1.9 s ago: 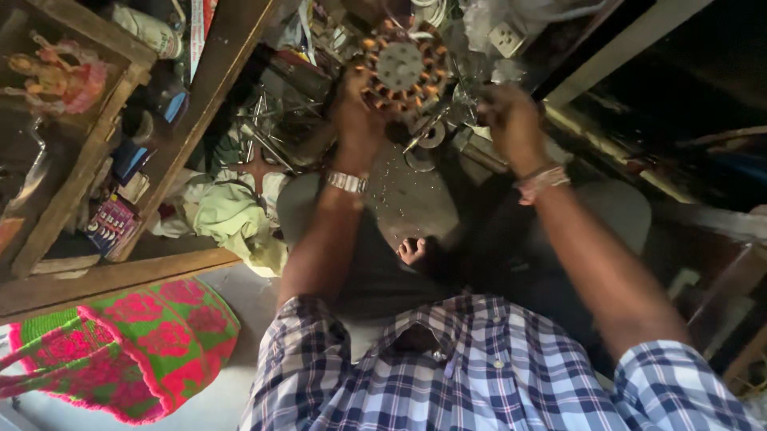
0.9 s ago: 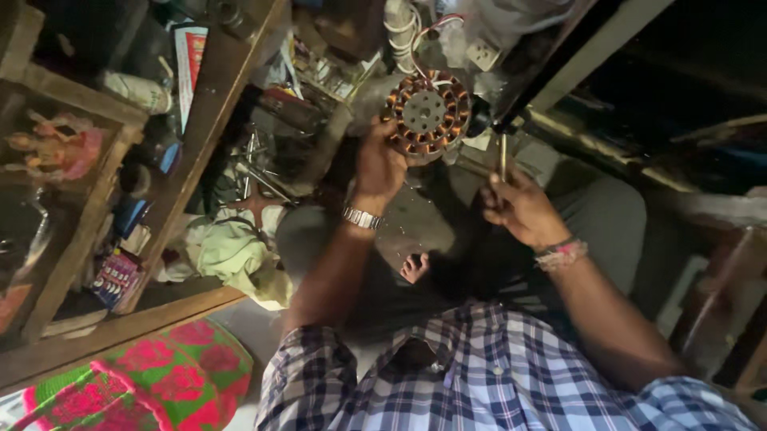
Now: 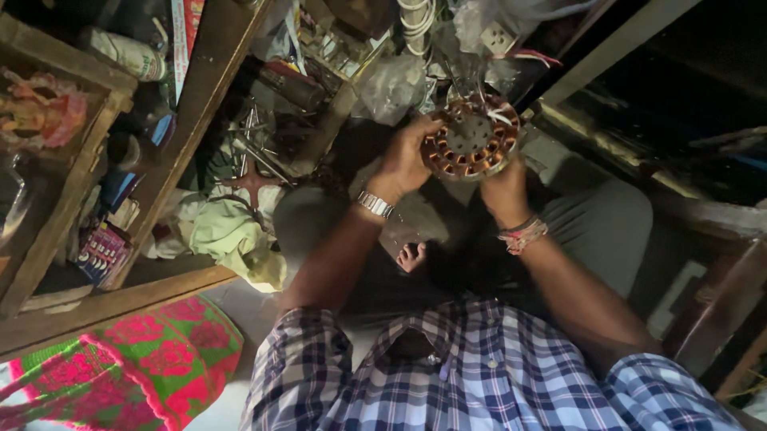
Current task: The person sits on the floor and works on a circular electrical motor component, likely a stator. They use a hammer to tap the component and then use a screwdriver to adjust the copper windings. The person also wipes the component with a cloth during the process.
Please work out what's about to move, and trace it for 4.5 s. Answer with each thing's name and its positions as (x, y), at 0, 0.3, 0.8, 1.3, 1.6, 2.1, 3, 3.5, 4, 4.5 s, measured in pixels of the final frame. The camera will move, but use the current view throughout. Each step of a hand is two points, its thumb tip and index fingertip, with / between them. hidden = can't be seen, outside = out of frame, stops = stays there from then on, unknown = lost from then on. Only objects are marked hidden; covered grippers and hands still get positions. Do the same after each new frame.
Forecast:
round stator with copper windings: (470, 136) (468, 129) (450, 116) (449, 137) (456, 126) (438, 112) (457, 116) (459, 117) (454, 119) (487, 129)
steel motor shaft: hidden hidden (455, 141) (456, 146) (457, 148) (452, 144) (454, 137) (455, 143) (459, 140) (470, 128)
left hand: (436, 120)/(453, 112) (440, 142)/(441, 116) (411, 127)/(439, 109) (413, 171)/(448, 117) (435, 142)/(447, 110) (406, 104)/(431, 102) (437, 122)/(443, 118) (436, 120)/(442, 114) (443, 132)/(442, 114) (490, 170)/(470, 120)
right hand: (473, 156)/(480, 132) (463, 153)/(474, 131) (459, 150)/(452, 145) (452, 165)/(451, 156) (453, 151)/(453, 140) (447, 150)/(444, 140) (452, 145)/(447, 133) (443, 170)/(495, 92) (451, 164)/(508, 90) (526, 152)/(505, 113)

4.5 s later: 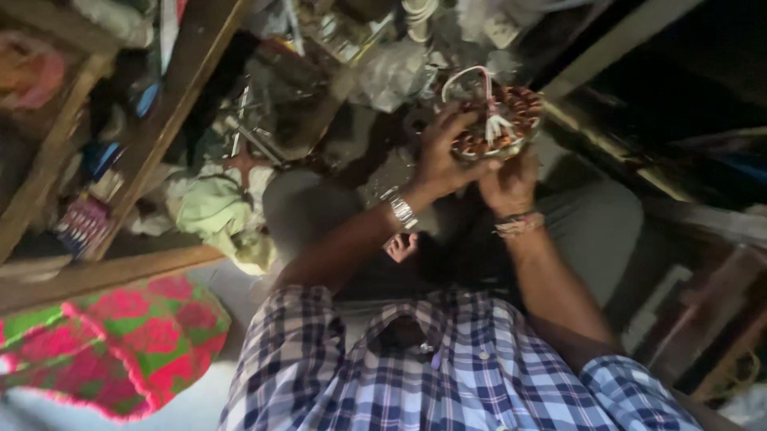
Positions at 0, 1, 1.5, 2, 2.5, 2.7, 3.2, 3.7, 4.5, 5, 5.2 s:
round stator with copper windings: (497, 123) (509, 122) (525, 117) (519, 116) (514, 107) (515, 106) (497, 129) (500, 128) (502, 135) (511, 145) (514, 148)
steel motor shaft: (480, 121) (501, 99) (522, 93) (515, 95) (512, 88) hidden hidden hidden hidden hidden hidden
short wide metal pipe: hidden hidden hidden hidden hidden (292, 79) (454, 83) (469, 90) (485, 97) (524, 105) (531, 112)
left hand: (497, 166)/(480, 114) (508, 216)/(536, 202) (293, 69)/(285, 60) (236, 82)/(230, 76) (258, 87)/(232, 75) (313, 84)/(273, 48) (443, 76)/(433, 21) (465, 80)/(454, 29) (489, 100)/(480, 48) (542, 126)/(522, 75) (535, 138)/(529, 75)
right hand: (536, 149)/(516, 109) (543, 146)/(518, 120) (576, 131)/(531, 95) (570, 128)/(527, 92) (567, 115)/(525, 77) (569, 100)/(536, 75) (566, 138)/(523, 103) (557, 138)/(516, 104) (556, 145)/(518, 101) (569, 142)/(511, 111) (567, 139)/(512, 108)

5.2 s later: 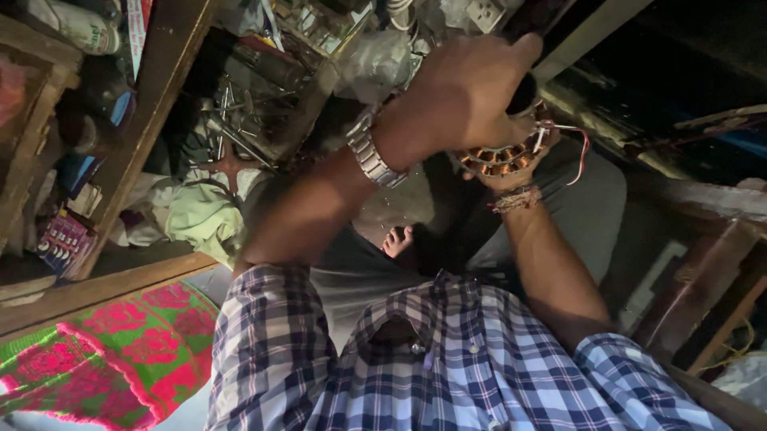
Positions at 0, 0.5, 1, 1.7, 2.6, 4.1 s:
round stator with copper windings: (503, 134) (449, 78) (388, 96) (403, 98) stops
wooden-handled hammer: hidden hidden hidden hidden (514, 157) (569, 164)
left hand: (522, 126)/(514, 59) (430, 137)/(417, 103) (408, 134)/(400, 114) (387, 135)/(385, 116) (239, 121)/(236, 124) outside
right hand: (557, 123)/(500, 93) (430, 119)/(422, 51) (383, 140)/(360, 66) (485, 122)/(499, 107) (480, 166)/(483, 159) (527, 159)/(530, 150)

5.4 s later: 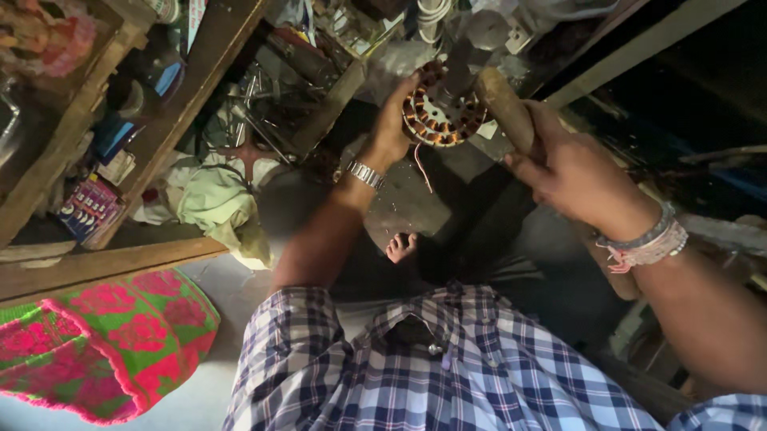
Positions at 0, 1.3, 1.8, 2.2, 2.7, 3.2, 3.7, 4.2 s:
wooden-handled hammer: (518, 126) (609, 202) (703, 212) (493, 143) (626, 175) (492, 123) (676, 192) (547, 107)
left hand: (413, 81)/(431, 79) (420, 81)/(430, 73) (422, 87)/(432, 81) (424, 80)/(434, 80) (428, 85)/(435, 78) (415, 85)/(426, 83) stops
right hand: (511, 164)/(524, 110) (519, 182)/(534, 110) (598, 189)/(643, 102) (495, 183)/(501, 122) (540, 177)/(565, 102) (486, 159)/(487, 107) (594, 166)/(636, 84) (536, 152)/(551, 102)

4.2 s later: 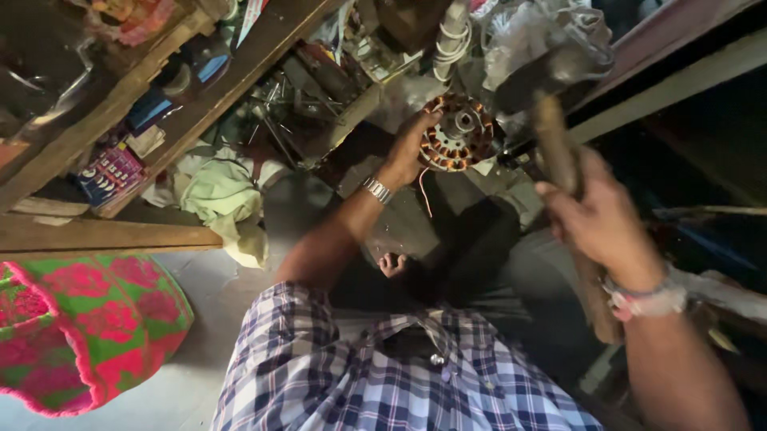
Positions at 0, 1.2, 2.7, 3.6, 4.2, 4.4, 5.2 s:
round stator with copper windings: (454, 132) (451, 132) (461, 142) (461, 142) (461, 142) (459, 142) (457, 157)
steel motor shaft: (464, 122) hidden (461, 140) (461, 140) (461, 140) (463, 151) (472, 194)
wooden-handled hammer: (558, 153) (501, 154) (331, 141) (325, 113) (322, 94) (322, 94) hidden
left hand: (436, 115)/(444, 114) (425, 110)/(443, 109) (387, 212)/(387, 197) (388, 105)/(385, 83) (410, 126)/(411, 71) (472, 187)/(469, 98) (394, 145)/(426, 139)
right hand: (545, 191)/(562, 149) (503, 195)/(508, 164) (326, 166)/(314, 112) (528, 182)/(539, 167) (475, 191)/(481, 158) (446, 171)/(448, 149) (412, 166)/(422, 137)

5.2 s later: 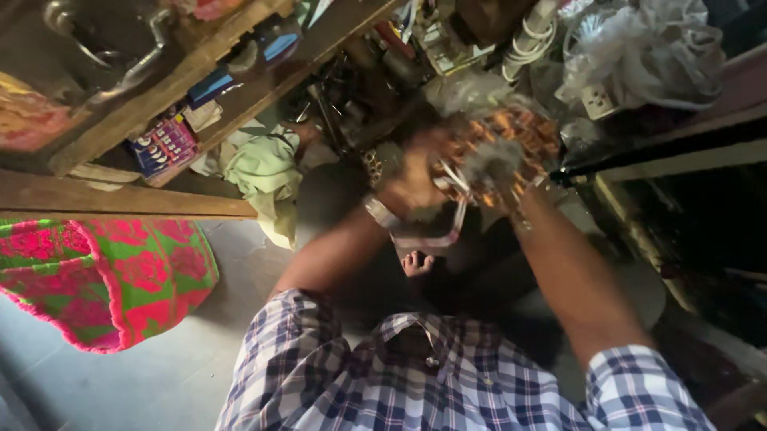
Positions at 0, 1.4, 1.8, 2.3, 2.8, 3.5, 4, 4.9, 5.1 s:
round stator with copper windings: (503, 156) (439, 80) (464, 72) (476, 38) outside outside stops
steel motor shaft: (513, 198) (439, 74) (474, 51) outside outside outside stops
left hand: (439, 135)/(474, 132) (382, 67)/(456, 52) (404, 44)/(478, 29) outside (388, 7)/(372, 8) (384, 39)/(376, 41) (404, 27)/(392, 22) (509, 98)/(492, 79) (501, 115)/(490, 95)
right hand: (453, 158)/(468, 127) (472, 103)/(464, 82) (491, 56)/(501, 27) outside outside (593, 190)/(591, 189) (669, 255)/(660, 252) (630, 241)/(629, 237) (628, 232)/(627, 228)

